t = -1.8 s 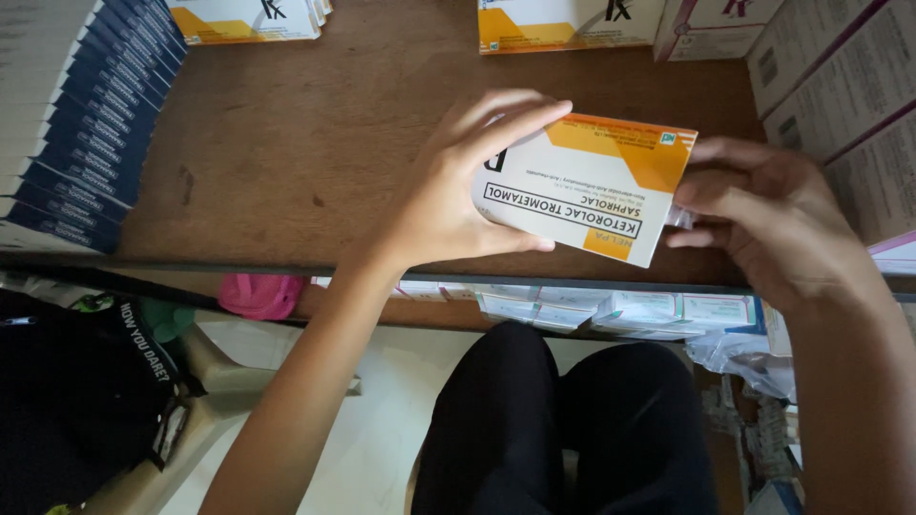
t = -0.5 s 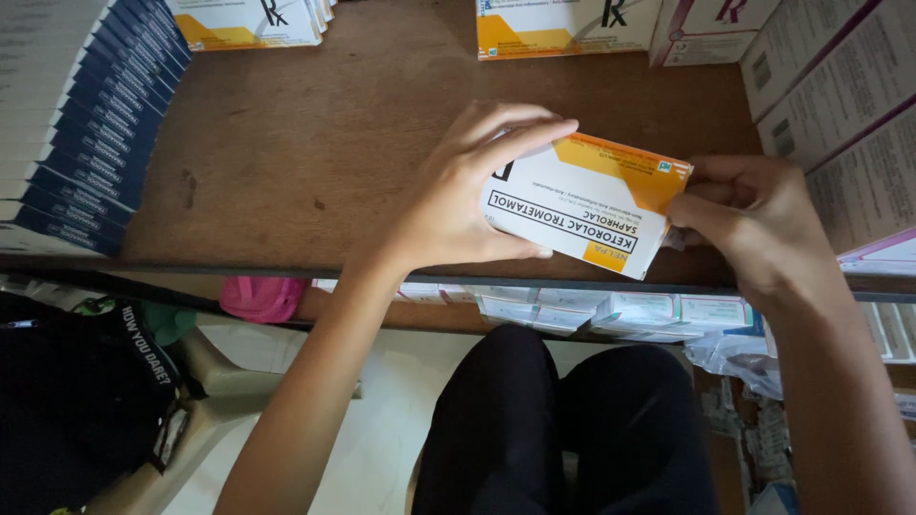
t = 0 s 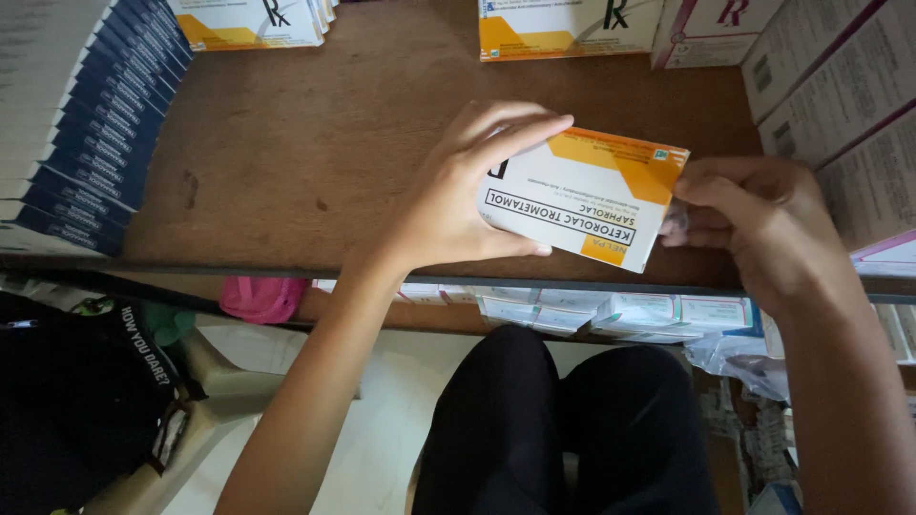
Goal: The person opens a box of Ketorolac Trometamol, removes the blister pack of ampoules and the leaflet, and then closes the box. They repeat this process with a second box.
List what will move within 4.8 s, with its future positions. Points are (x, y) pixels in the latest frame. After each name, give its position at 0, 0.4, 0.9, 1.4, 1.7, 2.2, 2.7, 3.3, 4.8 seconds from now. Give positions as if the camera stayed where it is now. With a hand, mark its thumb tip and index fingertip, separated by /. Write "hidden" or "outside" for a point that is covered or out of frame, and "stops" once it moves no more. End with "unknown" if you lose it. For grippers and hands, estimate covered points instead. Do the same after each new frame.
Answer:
white and orange Ketorolac box: (577, 195) (575, 203) (577, 205) (568, 177) (571, 175) (569, 169) (575, 182) (576, 179) (578, 186)
left hand: (539, 250)/(567, 124) (537, 249)/(572, 132) (539, 255)/(574, 135) (541, 237)/(550, 109) (542, 235)/(554, 111) (543, 235)/(552, 108) (548, 238)/(560, 113) (547, 239)/(557, 115) (622, 255)/(641, 127)
right hand: (689, 181)/(671, 179) (675, 194)/(664, 163) (671, 192)/(665, 164) (657, 220)/(645, 194) (649, 222)/(640, 194) (656, 203)/(642, 193) (650, 217)/(650, 192) (665, 203)/(653, 192) (700, 160)/(683, 158)

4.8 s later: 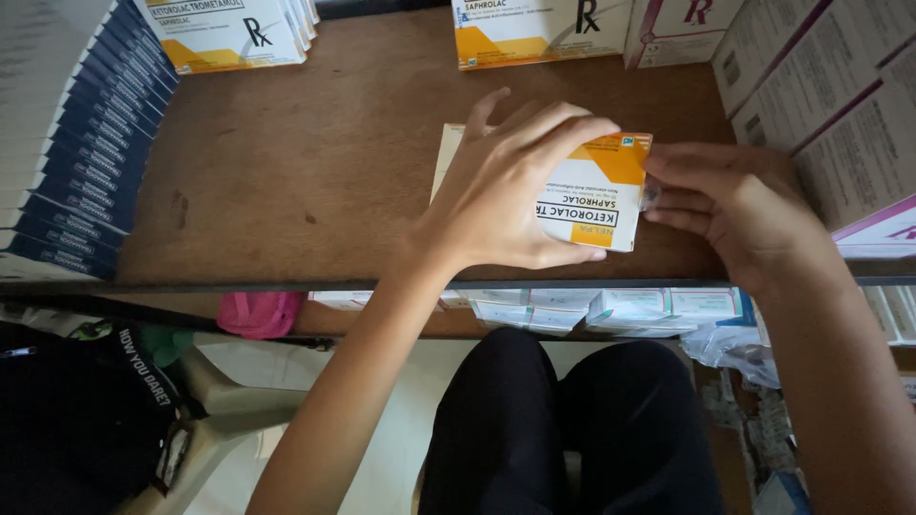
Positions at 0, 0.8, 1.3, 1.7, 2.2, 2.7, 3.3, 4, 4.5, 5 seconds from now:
white and orange Ketorolac box: (551, 189) (556, 192) (554, 199) (554, 197) (551, 197) (550, 189) (544, 175) (538, 172) (535, 168) (535, 175)
left hand: (596, 254)/(605, 130) (595, 259)/(614, 133) (593, 262)/(616, 142) (593, 262)/(617, 141) (585, 260)/(608, 141) (586, 258)/(600, 127) (581, 237)/(590, 108) (581, 231)/(584, 109) (583, 225)/(585, 105) (580, 232)/(585, 112)
right hand: (666, 158)/(652, 157) (667, 164)/(650, 155) (652, 177)/(646, 152) (652, 180)/(642, 151) (653, 180)/(642, 152) (632, 204)/(620, 151) (638, 199)/(613, 170) (626, 193)/(639, 180) (646, 176)/(658, 157) (645, 194)/(632, 175)

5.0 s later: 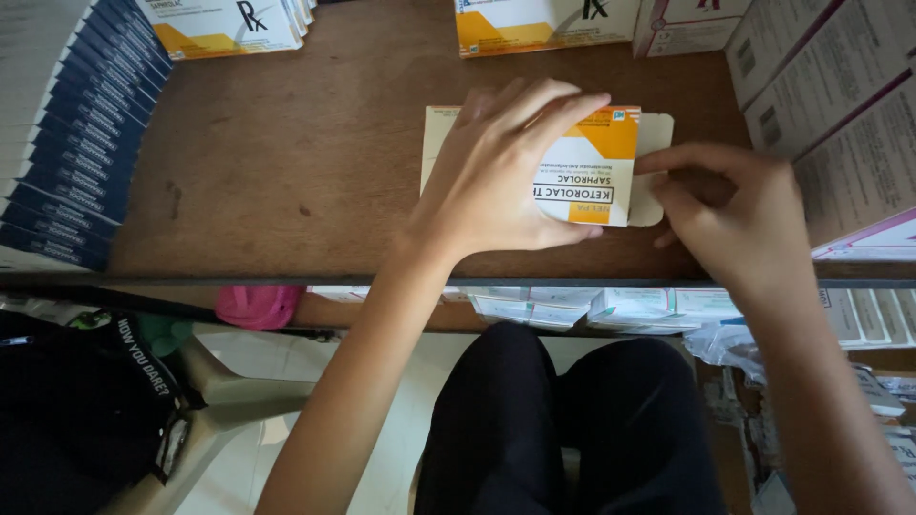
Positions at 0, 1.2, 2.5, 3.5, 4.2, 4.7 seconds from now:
white and orange Ketorolac box: (544, 164) (549, 167) (467, 166) (397, 175) (475, 180) (512, 198)
clear blister pack of ampoules: hidden hidden (630, 164) (583, 178) (629, 198) hidden
left hand: (590, 224)/(598, 98) (595, 230)/(609, 102) (525, 234)/(514, 103) (458, 241)/(431, 105) (539, 245)/(527, 109) (561, 271)/(572, 125)
right hand: (659, 185)/(645, 164) (656, 174)/(646, 165) (724, 128)/(710, 127) (687, 149)/(699, 150) (585, 187)/(593, 166) (629, 229)/(600, 208)

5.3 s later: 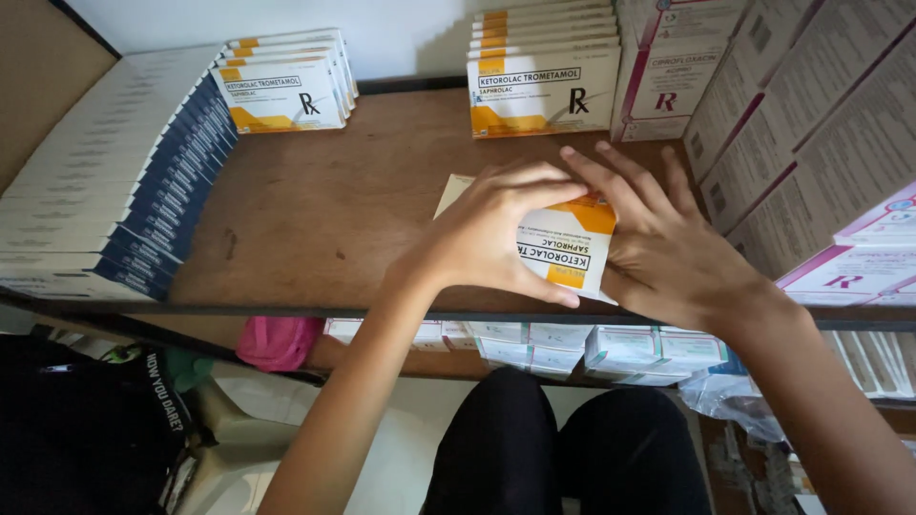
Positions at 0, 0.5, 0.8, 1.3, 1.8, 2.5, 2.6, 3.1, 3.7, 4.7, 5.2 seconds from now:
white and orange Ketorolac box: (537, 240) (520, 223) (526, 216) (531, 204) (532, 196) (541, 196) (539, 196) (526, 214) (525, 221) (526, 226) (520, 230)
left hand: (570, 305)/(580, 190) (563, 286)/(576, 175) (563, 276)/(582, 166) (565, 257)/(586, 151) (570, 254)/(585, 138) (579, 249)/(592, 133) (587, 255)/(587, 133) (568, 273)/(572, 152) (571, 277)/(571, 165) (561, 280)/(577, 173) (551, 286)/(583, 186)
right hand: (595, 274)/(589, 243) (596, 259)/(590, 227) (595, 240)/(615, 198) (625, 237)/(631, 226) (621, 228)/(629, 211) (631, 227)/(634, 205) (622, 222)/(628, 190) (612, 234)/(594, 211) (609, 227)/(620, 183) (609, 230)/(625, 185) (613, 232)/(632, 214)

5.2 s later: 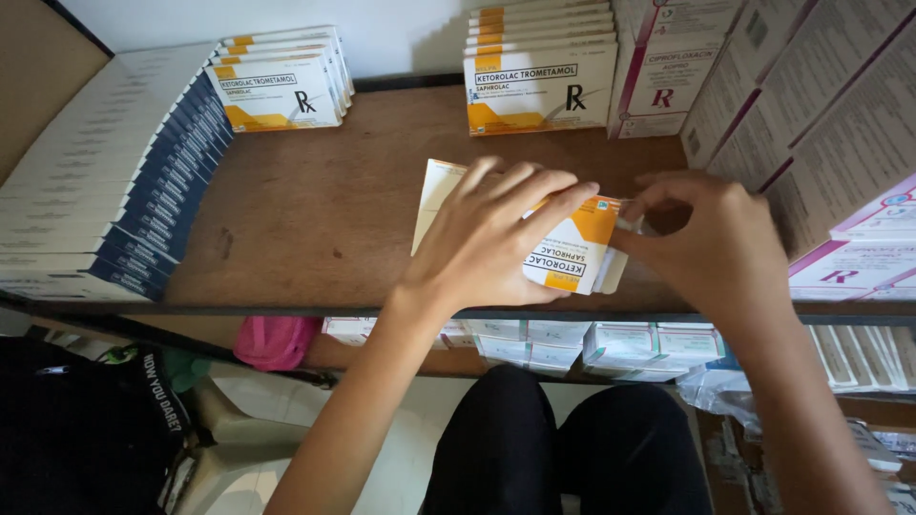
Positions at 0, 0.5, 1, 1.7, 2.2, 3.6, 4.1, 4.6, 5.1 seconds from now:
white and orange Ketorolac box: (524, 230) (510, 227) (488, 224) (436, 189) (518, 214) (480, 200) stops
clear blister pack of ampoules: hidden hidden hidden (576, 253) (576, 253) (585, 261) (602, 255) stops
folded white paper leaflet: (613, 255) (626, 226) (630, 218) (654, 202) (621, 172) (553, 188) stops
left hand: (556, 286)/(589, 186) (562, 283)/(561, 174) (544, 274)/(529, 169) (493, 214)/(449, 145) (537, 182)/(539, 151) (498, 249)/(498, 244) (518, 273)/(514, 231) (517, 273)/(507, 224) (532, 270)/(508, 228)
right hand: (618, 232)/(638, 214) (639, 198)/(645, 196) (643, 194)/(669, 173) (643, 197)/(682, 150) (621, 167)/(659, 125) (625, 306)/(661, 204) (640, 306)/(686, 200) (634, 303)/(668, 201) (634, 298)/(669, 207)

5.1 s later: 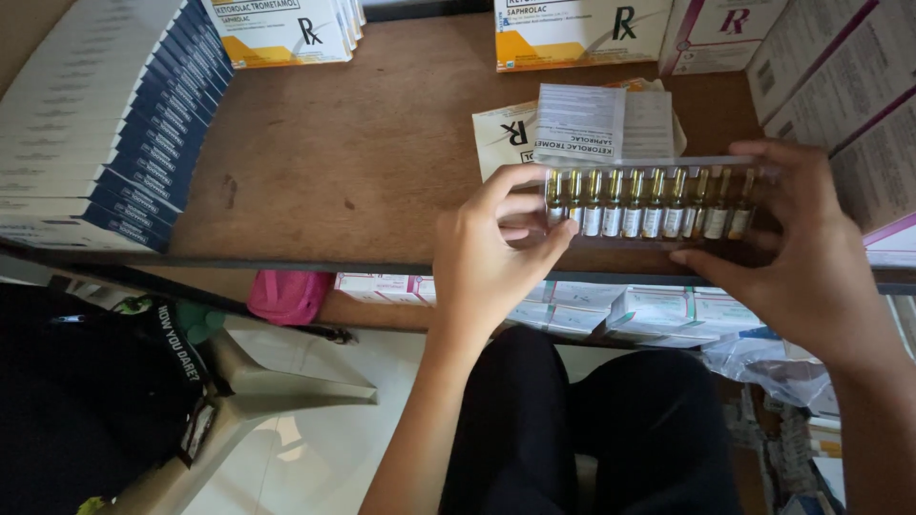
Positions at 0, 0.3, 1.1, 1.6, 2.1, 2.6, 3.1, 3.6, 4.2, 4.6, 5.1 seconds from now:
left hand: (574, 222)/(548, 172) (569, 223)/(546, 170) (576, 226)/(549, 172) (573, 224)/(551, 172) (576, 225)/(552, 170) (592, 229)/(553, 168) (589, 224)/(548, 167) (591, 226)/(549, 169) (618, 225)/(555, 160) (606, 216)/(552, 162) (612, 222)/(543, 159)

